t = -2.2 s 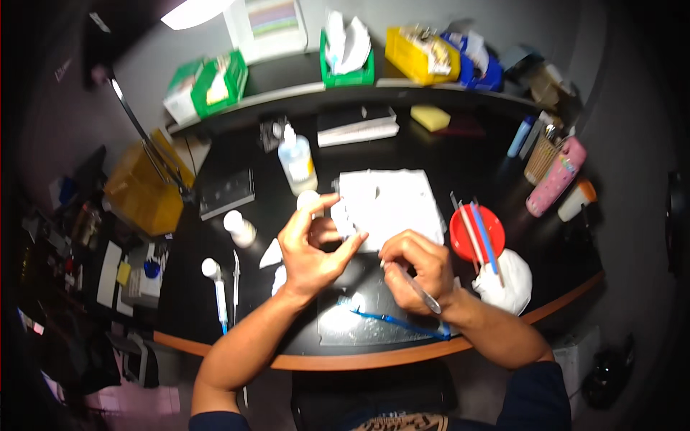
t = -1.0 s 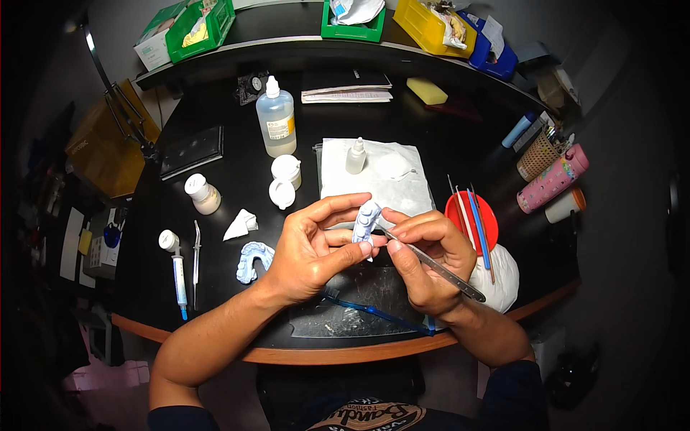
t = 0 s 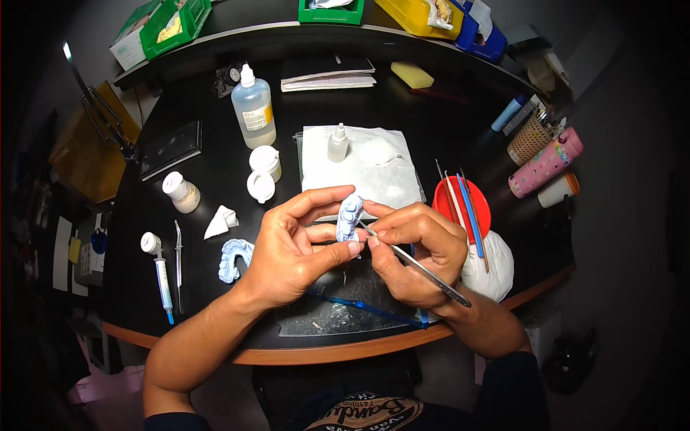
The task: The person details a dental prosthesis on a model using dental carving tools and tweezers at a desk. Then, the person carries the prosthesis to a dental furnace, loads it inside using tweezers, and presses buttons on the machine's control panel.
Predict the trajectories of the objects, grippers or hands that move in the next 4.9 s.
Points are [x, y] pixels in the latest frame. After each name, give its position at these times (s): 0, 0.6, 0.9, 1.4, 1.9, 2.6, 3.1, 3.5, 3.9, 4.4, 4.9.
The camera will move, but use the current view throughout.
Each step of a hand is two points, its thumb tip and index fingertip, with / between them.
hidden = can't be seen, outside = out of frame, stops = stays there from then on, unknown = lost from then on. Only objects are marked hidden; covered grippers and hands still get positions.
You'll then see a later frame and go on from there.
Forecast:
light blue partial dental model: [348, 218] [348, 228] [349, 233] [346, 233] [348, 230] [349, 228] [348, 224] stops
metal scalpel: [416, 265] [430, 258] [428, 259] [421, 271] [415, 272] [416, 274] [418, 274] [418, 271] [416, 270] [409, 273] [412, 274]
left hand: [357, 243]/[352, 186] [362, 253]/[356, 193] [368, 261]/[355, 204] [368, 259]/[351, 202] [366, 257]/[356, 197] [364, 255]/[356, 195] [358, 256]/[356, 193] stops
right hand: [372, 236]/[382, 234] [382, 238]/[392, 236] [382, 241]/[396, 238] [374, 246]/[386, 244] [372, 246]/[380, 244] [377, 248]/[384, 249] [381, 252]/[387, 247] [378, 246]/[383, 242] [378, 244]/[382, 243] [374, 245]/[378, 248] [375, 247]/[382, 249]

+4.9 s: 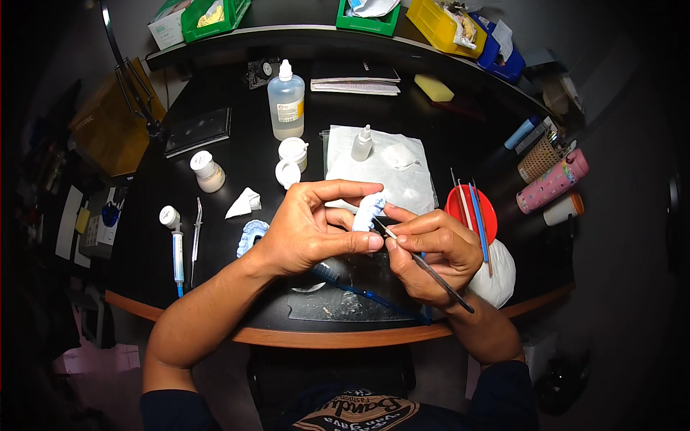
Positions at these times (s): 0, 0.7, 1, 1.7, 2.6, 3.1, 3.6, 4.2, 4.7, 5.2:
light blue partial dental model: [368, 212] [369, 213] [371, 216] [369, 219] [368, 217] [369, 217] [368, 220] [369, 219] [339, 179] [329, 164]
metal scalpel: [424, 265] [422, 268] [426, 268] [423, 271] [420, 269] [420, 270] [419, 274] [421, 275] [433, 267] [382, 300]
left hand: [376, 239]/[378, 186] [372, 240]/[378, 188] [380, 246]/[382, 187] [383, 249]/[381, 190] [380, 249]/[378, 190] [380, 248]/[381, 190] [379, 253]/[382, 193] [379, 254]/[381, 190] [355, 201]/[345, 146] [346, 183]/[326, 134]
right hand: [392, 238]/[399, 239] [392, 236]/[398, 234] [394, 237]/[404, 236] [390, 242]/[396, 236] [390, 244]/[395, 239] [390, 245]/[394, 238] [390, 246]/[392, 240] [391, 247]/[393, 239] [397, 235]/[404, 236] [346, 292]/[362, 272]

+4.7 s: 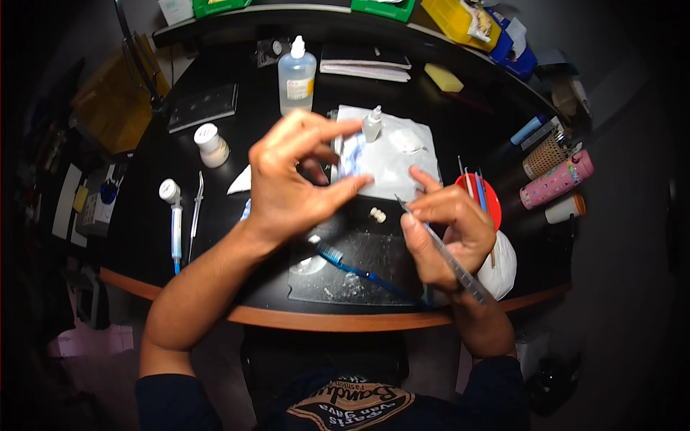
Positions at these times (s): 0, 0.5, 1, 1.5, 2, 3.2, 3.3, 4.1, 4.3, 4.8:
light blue partial dental model: [351, 154] [339, 138] [345, 136] [365, 168] [358, 162] [325, 138] [329, 142] [337, 207] [329, 240] [327, 272]
metal scalpel: [442, 250] [389, 283] [402, 265] [440, 236] [409, 240] [359, 281] [362, 279] [381, 249] [380, 251] [365, 242]
blue toothbrush: [369, 277] [366, 278] [376, 276] [411, 233] [408, 233] [374, 280] stops
left hand: [366, 177]/[361, 121] [357, 159]/[341, 107] [360, 159]/[345, 109] [374, 188]/[376, 137] [370, 186]/[369, 136] [329, 143]/[336, 111] [328, 152]/[338, 120] [323, 208]/[329, 195] [309, 240]/[321, 224] [301, 262]/[320, 250]
right hand: [407, 216]/[414, 216] [350, 272]/[367, 253] [369, 258]/[387, 256] [402, 216]/[409, 221] [389, 217]/[408, 217] [366, 277]/[368, 259] [365, 278]/[366, 257] [384, 250]/[392, 245] [379, 255]/[393, 249] [366, 255]/[383, 242]

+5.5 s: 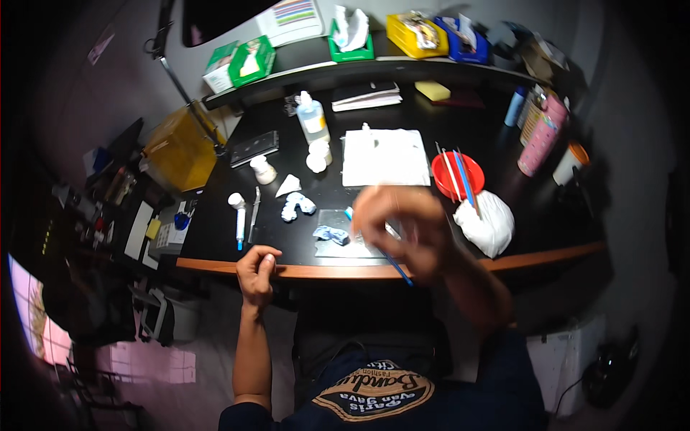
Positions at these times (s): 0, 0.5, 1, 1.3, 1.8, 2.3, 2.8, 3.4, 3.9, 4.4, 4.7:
left hand: [267, 251]/[275, 249] [289, 250]/[288, 247] [292, 244]/[290, 243] stops
right hand: [370, 239]/[359, 236] outside outside outside outside outside unknown

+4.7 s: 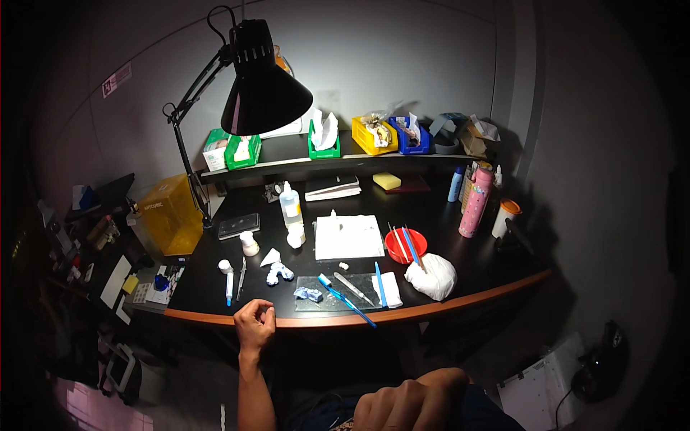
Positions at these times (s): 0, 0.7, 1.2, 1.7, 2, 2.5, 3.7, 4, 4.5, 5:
left hand: [270, 303]/[269, 303] [269, 297]/[268, 296] [273, 333]/[266, 345] [317, 386]/[301, 360] [331, 371]/[313, 347] [384, 386]/[368, 385] [274, 382]/[272, 388] [269, 410]/[271, 420] outside unknown
right hand: outside [480, 410]/[453, 415] [383, 390]/[374, 385] [363, 381]/[366, 355] [339, 384]/[334, 358] [373, 353]/[332, 381] [291, 328]/[304, 317] [261, 329]/[271, 322] [156, 379]/[155, 375] [147, 414]/[150, 412]

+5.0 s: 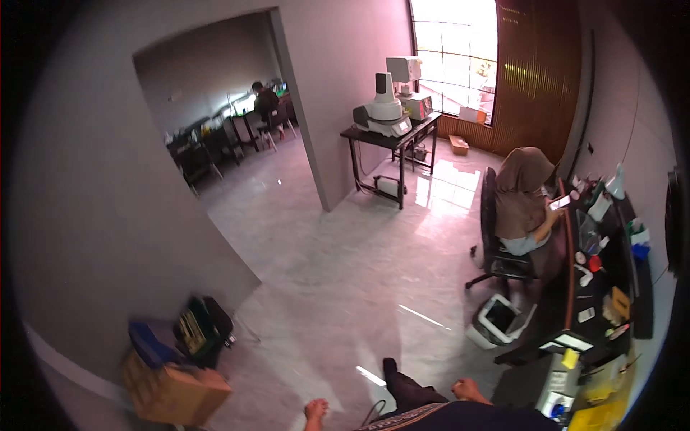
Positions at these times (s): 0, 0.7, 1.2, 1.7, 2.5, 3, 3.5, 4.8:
long metal tweezers: hidden hidden hidden hidden hidden hidden [425, 133] [449, 109]
left hand: [323, 394]/[326, 394] [328, 328]/[329, 331] [350, 220]/[347, 225] [412, 163]/[403, 161] [439, 129]/[438, 129] [426, 131]/[423, 129] [424, 134]/[423, 133] [449, 109]/[447, 111]
right hand: [453, 384]/[454, 383] [395, 252]/[393, 253] [432, 224]/[432, 226] [431, 148]/[434, 144] [466, 143]/[467, 147] [466, 120]/[466, 121] [454, 122]/[452, 124] [450, 105]/[449, 108]

